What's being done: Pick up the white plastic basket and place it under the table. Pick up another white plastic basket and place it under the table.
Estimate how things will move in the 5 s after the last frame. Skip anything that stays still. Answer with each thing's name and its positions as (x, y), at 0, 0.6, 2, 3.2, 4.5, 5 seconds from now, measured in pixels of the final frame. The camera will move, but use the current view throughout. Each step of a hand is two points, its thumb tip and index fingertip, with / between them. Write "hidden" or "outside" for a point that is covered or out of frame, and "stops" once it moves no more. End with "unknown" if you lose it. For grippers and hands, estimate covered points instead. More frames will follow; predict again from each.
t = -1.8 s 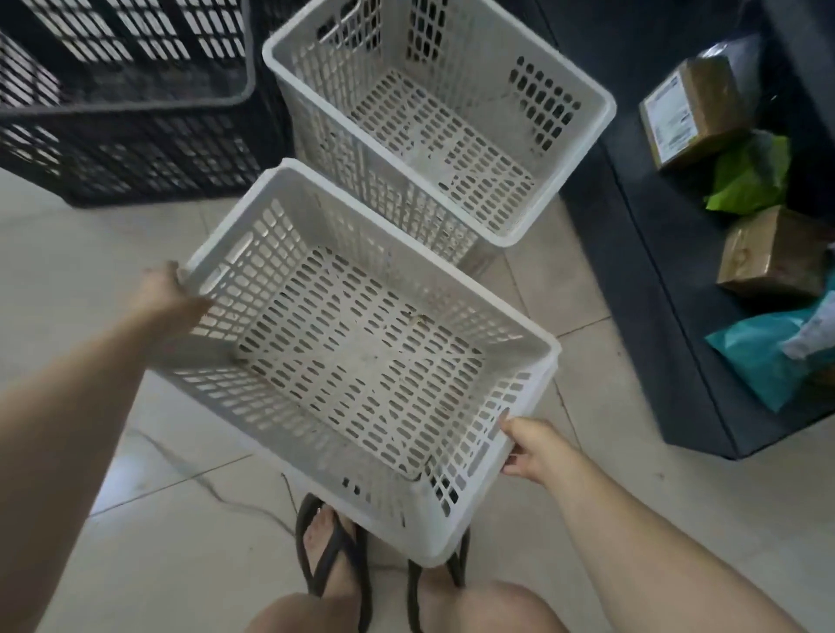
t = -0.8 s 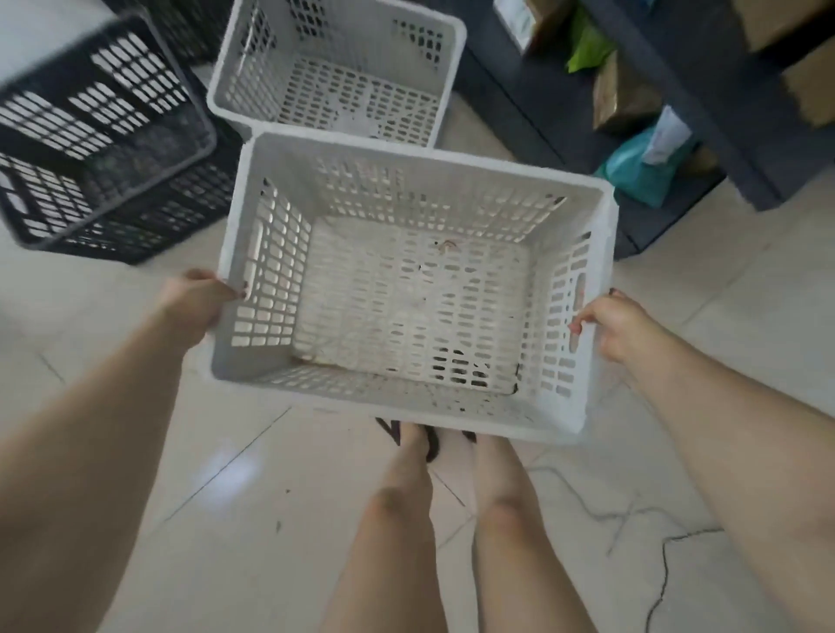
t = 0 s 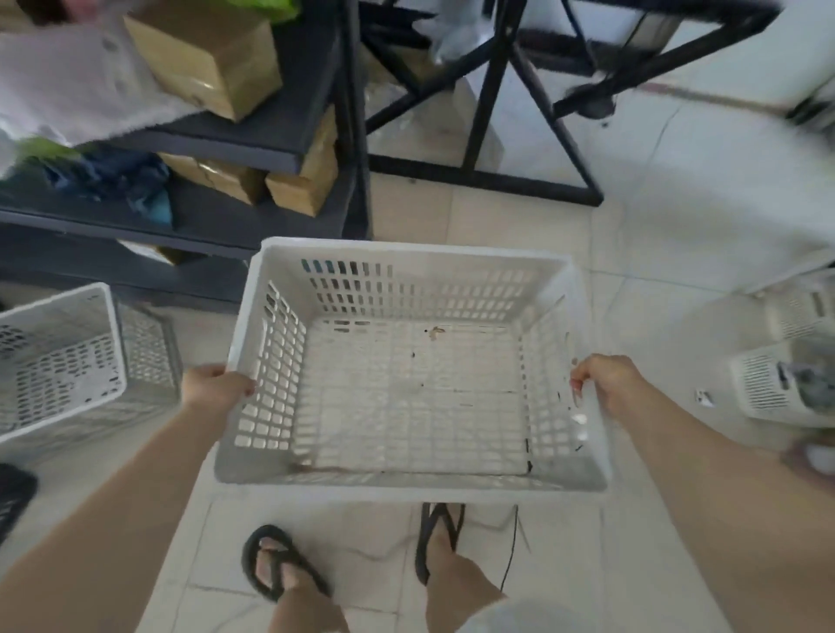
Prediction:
white plastic basket: (415, 372) (541, 221) (488, 216) stops
white plastic basket: (76, 372) (76, 372) (76, 372) (76, 372) (76, 372) (99, 378)
left hand: (251, 391)/(246, 381) (418, 202)/(417, 195) (441, 138)/(436, 135) outside outside outside
right hand: (580, 390)/(575, 377) (675, 254)/(672, 243) (567, 148)/(569, 155) (170, 304)/(191, 296) outside (78, 338)/(114, 333)

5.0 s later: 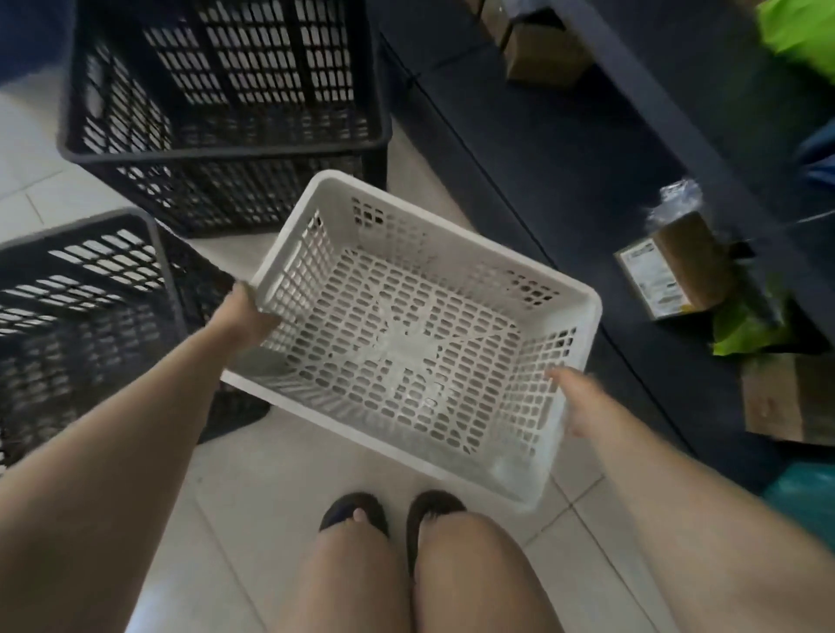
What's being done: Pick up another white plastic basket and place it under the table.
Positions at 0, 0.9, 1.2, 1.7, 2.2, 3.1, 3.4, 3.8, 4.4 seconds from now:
white plastic basket: (411, 339) (578, 439) outside hidden hidden hidden outside outside outside
left hand: (272, 321)/(246, 299) outside/(69, 391) unknown
right hand: (531, 368)/(546, 375) outside outside unknown

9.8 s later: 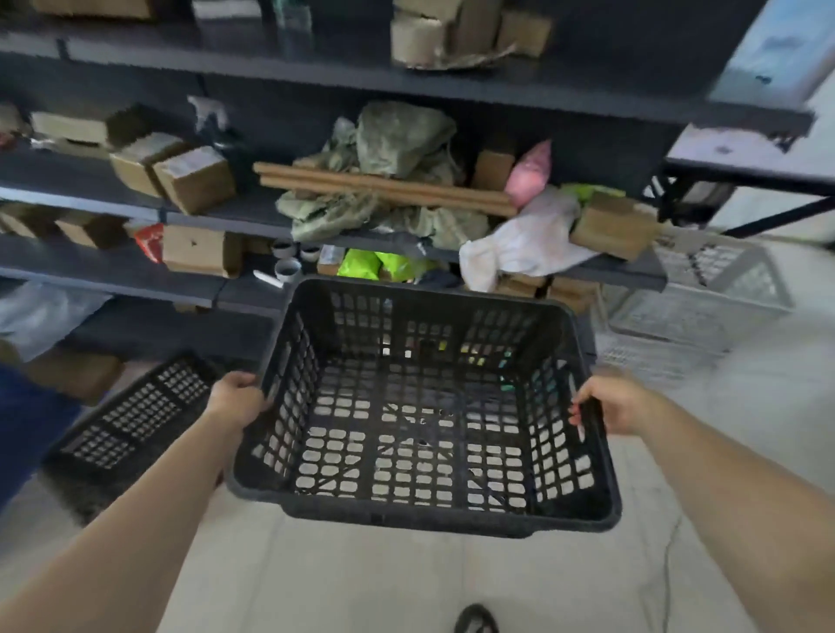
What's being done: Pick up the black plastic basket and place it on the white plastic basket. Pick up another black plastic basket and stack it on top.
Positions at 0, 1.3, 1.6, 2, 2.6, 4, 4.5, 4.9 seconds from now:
black plastic basket: (424, 411) (823, 312) (802, 267) (770, 221) (751, 220) (740, 221) stops
left hand: (271, 402)/(262, 385) (754, 222)/(740, 222) (746, 194)/(735, 193) (718, 168)/(716, 164) (708, 184)/(705, 185) (688, 301)/(700, 296) (502, 453)/(497, 456) (233, 481)/(230, 493)
right hand: (579, 408)/(577, 404) outside outside outside outside (707, 250)/(697, 257) (529, 316)/(512, 320) (324, 300)/(320, 307)

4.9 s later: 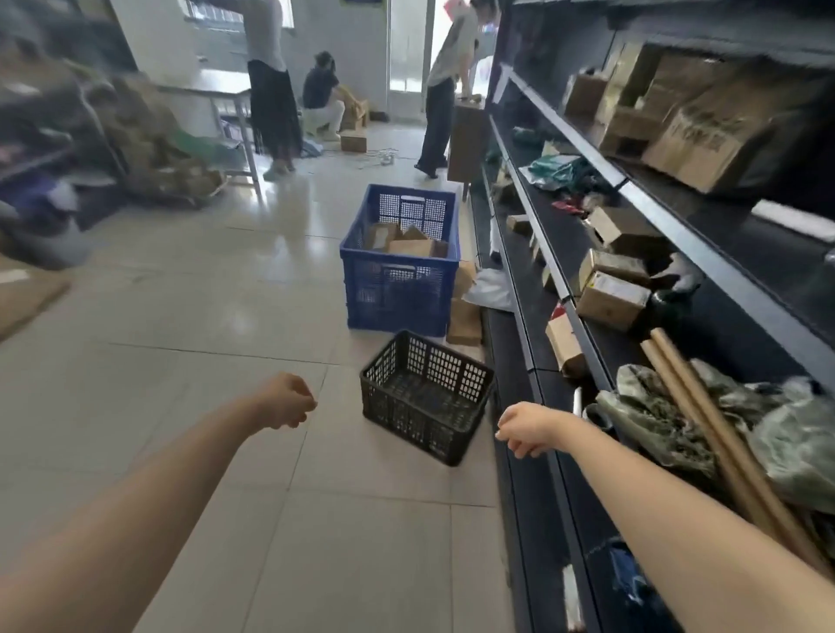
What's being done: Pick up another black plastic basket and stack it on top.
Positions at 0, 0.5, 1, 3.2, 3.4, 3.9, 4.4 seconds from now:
black plastic basket: (427, 395) (427, 395) (427, 395) (451, 469) outside outside hidden
left hand: (313, 402)/(311, 407) (360, 294)/(359, 296) (383, 310)/(382, 313) (431, 333)/(440, 332) (458, 427)/(462, 434) outside unknown
right hand: (498, 434)/(498, 436) (485, 325)/(487, 332) (488, 336)/(490, 343) (490, 624)/(486, 611) outside unknown

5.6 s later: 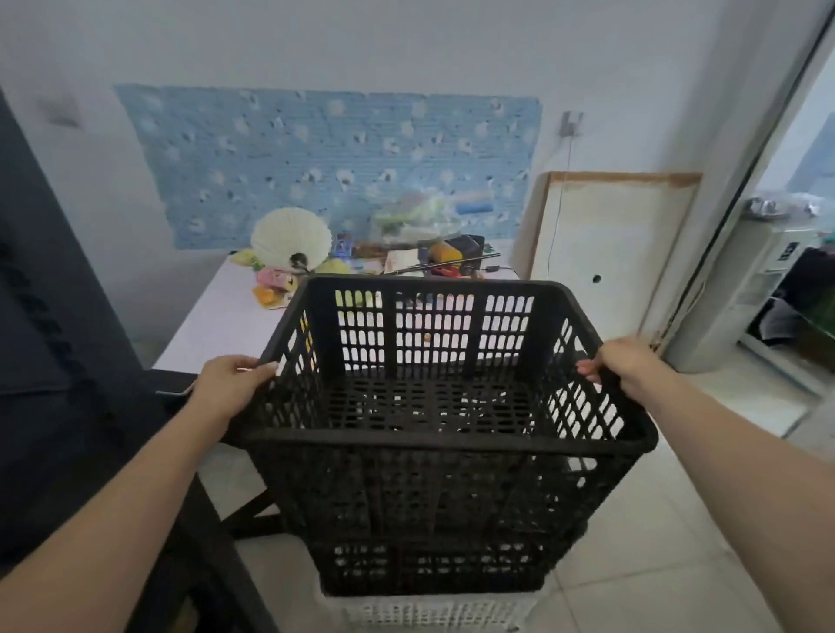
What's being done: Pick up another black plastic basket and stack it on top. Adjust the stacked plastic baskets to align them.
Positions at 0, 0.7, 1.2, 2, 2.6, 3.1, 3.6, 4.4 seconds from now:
black plastic basket: (441, 405) (439, 400) (429, 393) (432, 420) (433, 419) (435, 415) (438, 405) (438, 409)
left hand: (277, 364)/(270, 370) (291, 523)/(279, 502) (354, 555)/(303, 512) (344, 542)/(313, 520) (336, 529)/(316, 519) (339, 526)/(320, 519) (332, 529)/(310, 516) (347, 547)/(311, 504)
right hand: (604, 364)/(593, 357) (620, 447)/(608, 439) (541, 560)/(554, 502) (536, 538)/(556, 517) (556, 517)/(564, 506) (557, 514)/(570, 508) (556, 514)/(573, 516) (536, 525)/(566, 503)

